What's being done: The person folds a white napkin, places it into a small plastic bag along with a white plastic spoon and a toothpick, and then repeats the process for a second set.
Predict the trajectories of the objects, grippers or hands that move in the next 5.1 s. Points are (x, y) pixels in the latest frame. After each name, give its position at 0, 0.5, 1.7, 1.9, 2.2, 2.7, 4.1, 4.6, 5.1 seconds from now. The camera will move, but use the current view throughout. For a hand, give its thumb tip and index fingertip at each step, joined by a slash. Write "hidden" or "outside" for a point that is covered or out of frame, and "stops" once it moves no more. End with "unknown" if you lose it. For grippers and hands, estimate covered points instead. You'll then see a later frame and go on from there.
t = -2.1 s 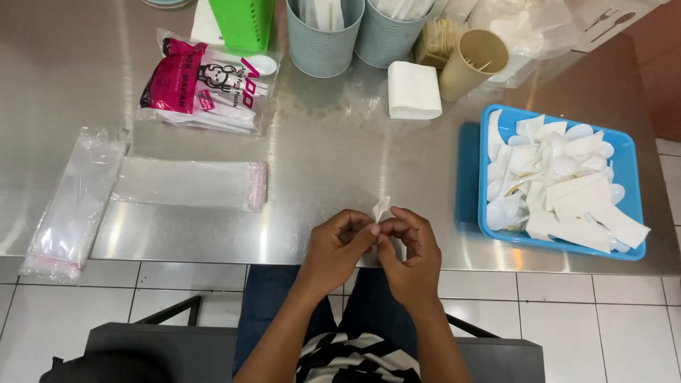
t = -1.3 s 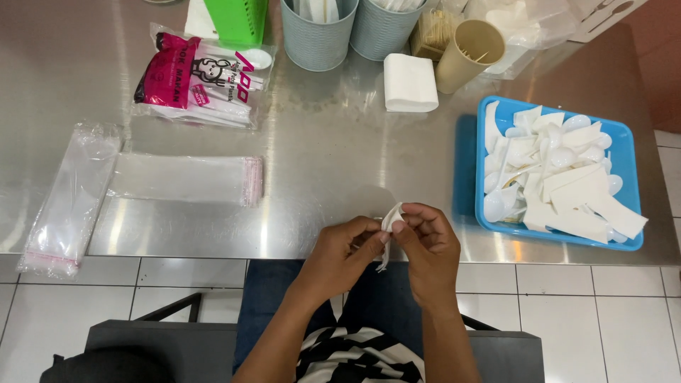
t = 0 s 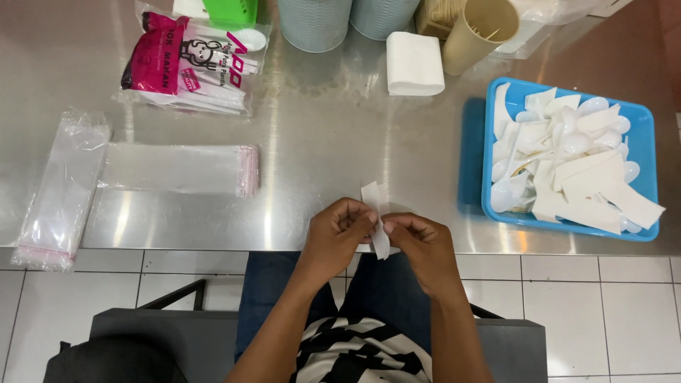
white paper napkin: (377, 220) (376, 222) (378, 217) (384, 222) (381, 214) (378, 204) (372, 180) (369, 182) (372, 189)
left hand: (373, 215)/(376, 217) (377, 222)/(374, 218) (378, 226)/(373, 209) (371, 223)/(369, 208) (355, 209)/(363, 193) (335, 194)/(336, 177) (225, 207)/(219, 191) (253, 200)/(234, 179) (203, 187)/(199, 181)
right hand: (386, 223)/(380, 220) (388, 221)/(380, 224) (388, 221)/(381, 230) (402, 216)/(396, 227) (426, 193)/(409, 182) (421, 199)/(426, 158) (352, 214)/(393, 169) (352, 215)/(388, 172) (386, 212)/(404, 182)

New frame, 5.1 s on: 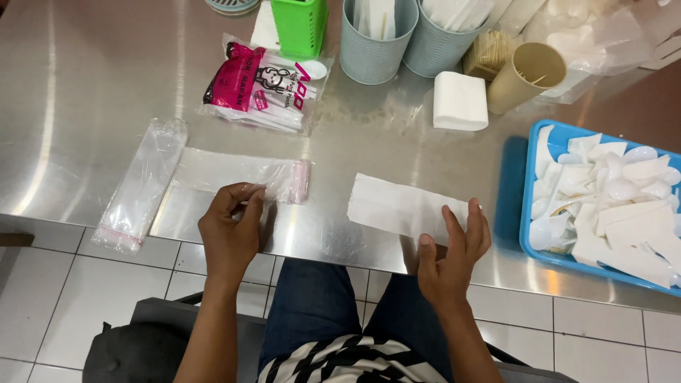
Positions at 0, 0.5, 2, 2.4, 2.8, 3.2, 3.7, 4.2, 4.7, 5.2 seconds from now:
small clear plastic bag: (240, 177) (239, 179) (371, 235) (372, 244) (373, 240) (368, 237) (366, 234) (365, 235) (325, 217) (315, 218)
left hand: (261, 194)/(258, 189) (264, 186)/(252, 185) (349, 218)/(356, 211) (345, 217)/(353, 220) (362, 227)/(365, 232) (354, 221)/(357, 228) (339, 213)/(344, 220) (337, 213)/(342, 220) (302, 203)/(311, 209) (290, 203)/(300, 208)
right hand: (424, 236)/(444, 209) (459, 236)/(460, 221) (415, 249)/(407, 246) (403, 259)/(404, 239) (409, 248)/(406, 241) (400, 257)/(406, 232) (418, 246)/(432, 217) (426, 234)/(424, 223) (475, 221)/(483, 201) (469, 239)/(478, 222)

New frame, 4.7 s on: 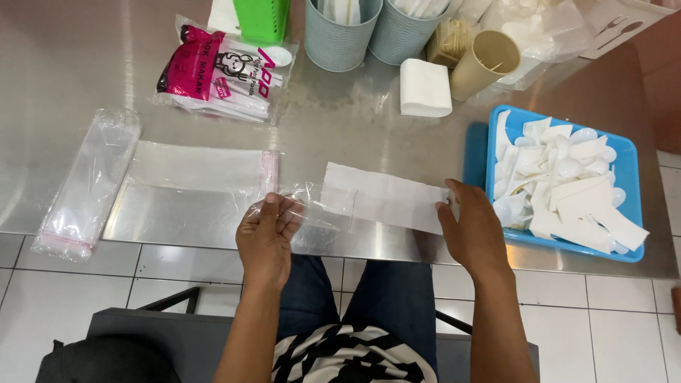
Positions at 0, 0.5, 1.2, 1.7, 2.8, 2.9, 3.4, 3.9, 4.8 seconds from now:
white paper napkin: (385, 198) (388, 197) (379, 196) (372, 197) (377, 206) (379, 206) (376, 207) (382, 206) (376, 225)
small clear plastic bag: (296, 207) (285, 209) (282, 207) (280, 208) (285, 207) (286, 207) (288, 206) (292, 207) (294, 209)
left hand: (271, 195)/(280, 201) (257, 195)/(269, 200) (254, 198)/(267, 201) (256, 197)/(268, 200) (257, 197)/(268, 200) (258, 197)/(269, 200) (262, 197)/(271, 201) (267, 197)/(275, 202) (269, 197)/(275, 206)
right hand: (441, 203)/(448, 184) (437, 221)/(444, 204) (405, 205)/(409, 182) (418, 192)/(424, 173) (420, 201)/(410, 194) (428, 211)/(414, 201) (396, 206)/(398, 200) (400, 209)/(411, 182) (392, 230)/(391, 221)

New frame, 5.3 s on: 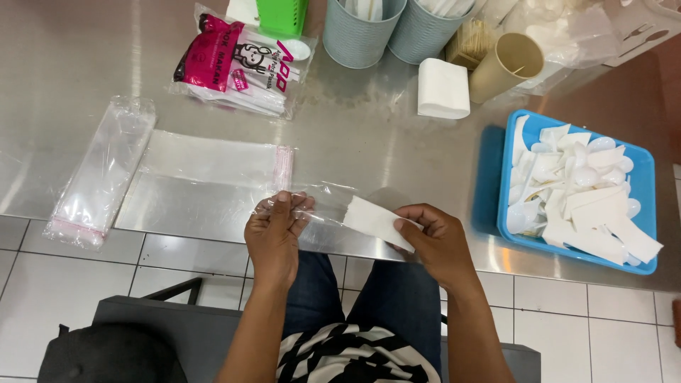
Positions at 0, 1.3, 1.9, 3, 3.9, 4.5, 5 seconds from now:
white paper napkin: (379, 223) (359, 213) (385, 195) (367, 190) (350, 192) (359, 190) (360, 186)
small clear plastic bag: (306, 204) (311, 204) (358, 178) (362, 186) (349, 194) (360, 192) (357, 187)
left hand: (282, 194)/(289, 199) (286, 194)/(291, 198) (347, 172)/(353, 175) (354, 194)/(358, 193) (342, 196)/(346, 193) (354, 193)/(352, 209) (357, 186)/(359, 215)
right hand: (396, 221)/(395, 212) (371, 219)/(388, 188) (401, 205)/(417, 174) (393, 210)/(402, 186) (503, 207)/(504, 197) (562, 179)/(577, 192) (576, 203)/(564, 208)

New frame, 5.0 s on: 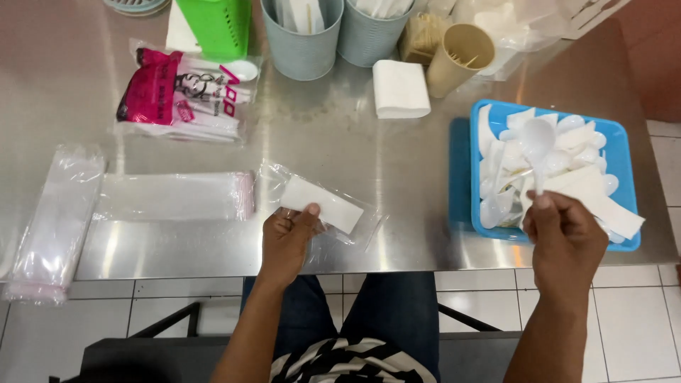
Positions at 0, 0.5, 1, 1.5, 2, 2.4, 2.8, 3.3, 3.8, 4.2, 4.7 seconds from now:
white paper napkin: (321, 204) (316, 202) (319, 204) (313, 197) (344, 198) (355, 258) (343, 232) (337, 236) stops
small clear plastic bag: (318, 205) (314, 204) (313, 205) (319, 201) (339, 203) (356, 253) (348, 225) (340, 229) (340, 229) stops
white plastic spoon: (537, 157) (393, 235) (378, 232) (356, 212) (383, 199) (367, 222) (354, 224) (340, 244) stops
left hand: (318, 206)/(325, 234) (310, 206)/(318, 224) (313, 206)/(319, 224) (309, 208)/(312, 197) (286, 195)/(306, 186) (352, 236)/(358, 219) (335, 212)/(346, 212) (329, 206)/(343, 208) (329, 207)/(343, 205) (331, 213)/(344, 209) (335, 213)/(348, 207)
right hand: (542, 196)/(532, 201) (418, 252)/(413, 261) (406, 248)/(404, 256) (385, 216)/(382, 212) (412, 185)/(408, 184) (363, 201)/(366, 160) (369, 183)/(371, 174) (348, 207)/(350, 196) (346, 214)/(342, 202) (366, 180)/(346, 195) (342, 215)/(345, 211)

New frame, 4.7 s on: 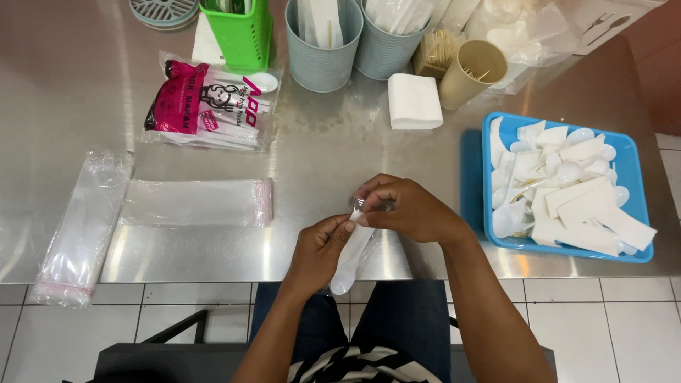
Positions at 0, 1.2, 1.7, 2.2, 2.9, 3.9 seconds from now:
white paper napkin: (352, 245) (357, 223) (357, 228) (352, 223) stops
small clear plastic bag: (354, 240) (359, 226) (361, 228) (358, 224) stops
white plastic spoon: (355, 251) (358, 240) (363, 240) (362, 234) stops
left hand: (350, 219)/(362, 214) (359, 226)/(363, 212) stops
right hand: (358, 221)/(360, 218) (367, 201)/(368, 195) (377, 202)/(379, 180) (555, 187)/(545, 186) (544, 177)/(513, 186) (575, 181)/(552, 177)

